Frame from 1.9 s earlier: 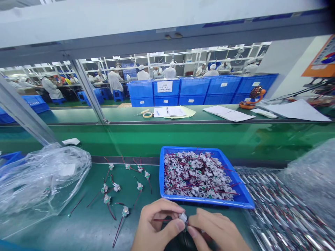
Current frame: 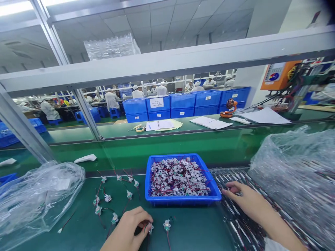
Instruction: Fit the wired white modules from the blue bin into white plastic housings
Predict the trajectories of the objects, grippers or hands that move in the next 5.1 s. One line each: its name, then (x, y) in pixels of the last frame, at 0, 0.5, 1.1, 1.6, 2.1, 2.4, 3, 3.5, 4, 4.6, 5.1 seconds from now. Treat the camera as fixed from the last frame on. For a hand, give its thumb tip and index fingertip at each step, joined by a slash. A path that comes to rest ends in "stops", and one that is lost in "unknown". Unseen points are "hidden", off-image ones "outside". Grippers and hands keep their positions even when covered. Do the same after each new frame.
white plastic housing: (85, 158) (85, 158) (85, 158) (85, 158) (85, 158) (85, 158) (127, 153) (135, 145) (159, 182) (163, 186) (159, 180)
wired white module: hidden hidden hidden (179, 184) (179, 188) (185, 193) (191, 205) (190, 196) (185, 193) (179, 190) (186, 197)
left hand: (149, 223)/(154, 228) (163, 193)/(173, 193) (186, 175)/(191, 179) (178, 177)/(182, 179) (180, 177)/(184, 181) (180, 187)/(186, 191) (133, 150)/(132, 147) (139, 147)/(139, 143) (170, 177)/(166, 161) (176, 193)/(184, 186) (180, 194)/(190, 198)
right hand: (225, 187)/(226, 188) (233, 175)/(232, 178) (216, 168)/(211, 176) (182, 188)/(183, 203) (180, 189)/(177, 201) (177, 191)/(174, 190) (187, 192)/(178, 194) (189, 183)/(184, 190) (184, 189)/(174, 193) (184, 190)/(182, 191) (189, 192)/(188, 187)

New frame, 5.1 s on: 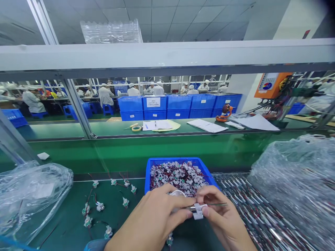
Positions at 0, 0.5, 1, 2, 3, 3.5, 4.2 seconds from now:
white plastic housing: (176, 196) (173, 201) (148, 213) (153, 236) (169, 228) (170, 224) (163, 219)
wired white module: (198, 211) (202, 222) (196, 213) (182, 205) (182, 205) (181, 203) (177, 196)
left hand: (192, 208)/(202, 212) (198, 230)/(197, 226) (178, 211)/(175, 191) (170, 242)/(181, 217) (172, 244)/(184, 215) (169, 238)/(184, 209) (174, 202)/(178, 194)
right hand: (202, 206)/(197, 198) (206, 216)/(198, 212) (198, 205)/(198, 206) (185, 207)/(184, 211) (184, 204)/(188, 213) (186, 202)/(186, 210) (183, 195)/(182, 205)

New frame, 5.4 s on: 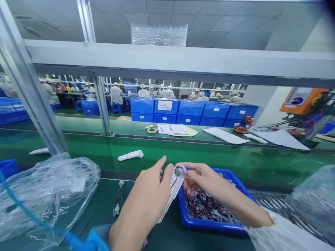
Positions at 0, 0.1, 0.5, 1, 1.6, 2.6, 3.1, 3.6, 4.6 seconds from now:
white plastic housing: (172, 190) (160, 172) (153, 153) (225, 159) stops
white plastic housing: (130, 155) (130, 155) (130, 155) (130, 155) (148, 156) (236, 207) (231, 204) (220, 203) (213, 186)
wired white module: (178, 172) (176, 160) hidden hidden hidden hidden hidden hidden hidden
left hand: (173, 163)/(165, 158) (156, 152)/(148, 148) (116, 145)/(123, 140) (122, 143)/(130, 139) (134, 147)/(137, 135) (214, 209)/(206, 186) (215, 215)/(206, 186) (209, 215)/(201, 194) (213, 209)/(209, 176)
right hand: (180, 172)/(171, 168) (176, 159)/(171, 159) (170, 150)/(171, 150) (179, 151)/(181, 149) (158, 158)/(157, 154) outside (204, 250)/outside unknown

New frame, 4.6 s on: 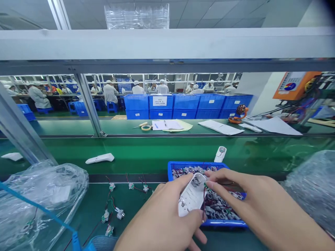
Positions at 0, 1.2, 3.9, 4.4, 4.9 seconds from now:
white plastic housing: (192, 195) (187, 204) (198, 167) stops
white plastic housing: (100, 159) (100, 159) (170, 161) (176, 155) outside
left hand: (201, 213)/(198, 175) (190, 218)/(190, 192) (170, 162)/(170, 157) (178, 141)/(176, 136) (185, 232)/(169, 204)

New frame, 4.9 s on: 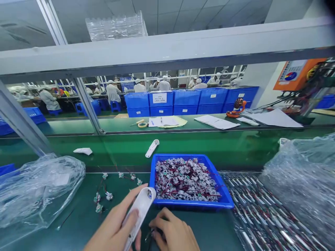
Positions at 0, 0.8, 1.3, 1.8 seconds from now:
white plastic housing: (139, 213) outside outside outside
wired white module: (152, 230) outside outside outside
left hand: (144, 202)/(143, 186) outside/(173, 227) outside outside
right hand: (160, 231)/(147, 226) outside/(179, 232) outside/(175, 239) outside

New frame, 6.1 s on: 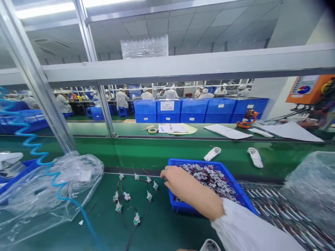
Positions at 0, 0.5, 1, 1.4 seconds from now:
wired white module: (155, 185) (153, 182) (208, 241) (209, 245)
right hand: (163, 184)/(161, 181) (149, 183)/(153, 183) (213, 238)/(211, 248) (213, 239)/(210, 243)

